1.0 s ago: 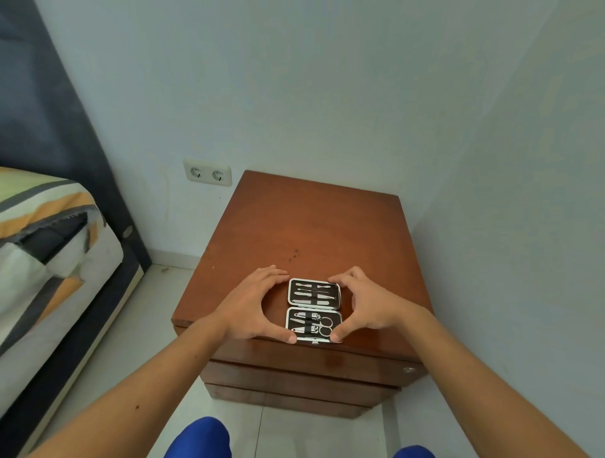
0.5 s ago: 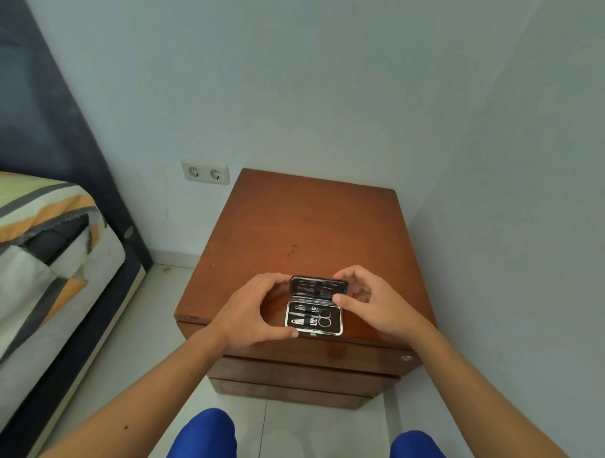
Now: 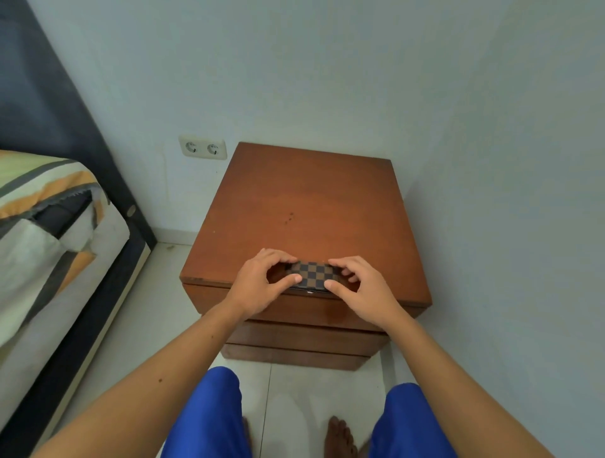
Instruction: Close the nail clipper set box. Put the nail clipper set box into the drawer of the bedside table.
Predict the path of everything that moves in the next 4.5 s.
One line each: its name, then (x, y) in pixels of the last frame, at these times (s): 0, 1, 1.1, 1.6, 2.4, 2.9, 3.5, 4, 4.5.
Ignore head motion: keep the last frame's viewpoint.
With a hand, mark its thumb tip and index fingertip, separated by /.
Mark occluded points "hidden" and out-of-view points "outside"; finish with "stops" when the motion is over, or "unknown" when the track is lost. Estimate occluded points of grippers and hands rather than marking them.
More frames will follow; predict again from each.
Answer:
checkered nail clipper set box: (311, 277) (311, 277) (311, 277) (311, 277) (311, 277) (311, 277) (311, 277) (314, 282) (298, 350)
wooden bedside table drawer: (304, 311) (304, 311) (304, 311) (304, 328) (303, 371) (301, 391) (299, 375) stops
left hand: (300, 276)/(295, 262) (232, 276)/(204, 251) (222, 277)/(186, 254) (212, 287)/(193, 275) (200, 383)/(151, 353) (194, 390)/(144, 360) (269, 266)/(255, 238) (279, 249)/(265, 223) (278, 249)/(266, 223)
right hand: (327, 282)/(327, 263) (379, 294)/(428, 277) (386, 295)/(440, 284) (406, 308)/(414, 301) (417, 410)/(452, 388) (419, 427)/(460, 397) (325, 294)/(344, 256) (319, 300)/(325, 260) (303, 368)/(303, 331)

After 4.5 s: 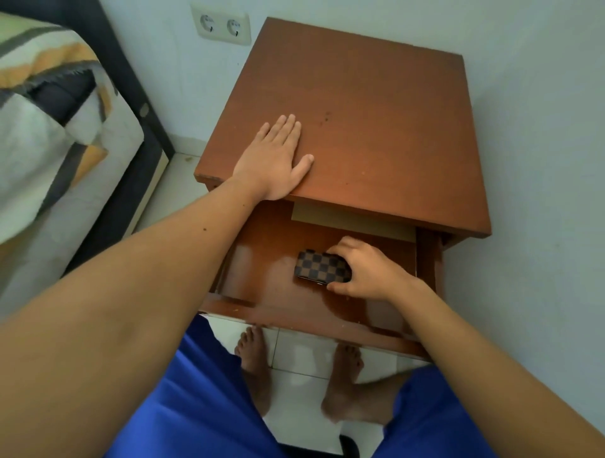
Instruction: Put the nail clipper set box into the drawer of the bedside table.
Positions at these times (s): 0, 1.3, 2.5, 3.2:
checkered nail clipper set box: (322, 268) (329, 223) hidden hidden
wooden bedside table drawer: (317, 293) (327, 257) (329, 228) (329, 228)
right hand: (327, 287)/(329, 250) (335, 265)/(368, 190) (354, 154)/(379, 132) (356, 152)/(382, 128)

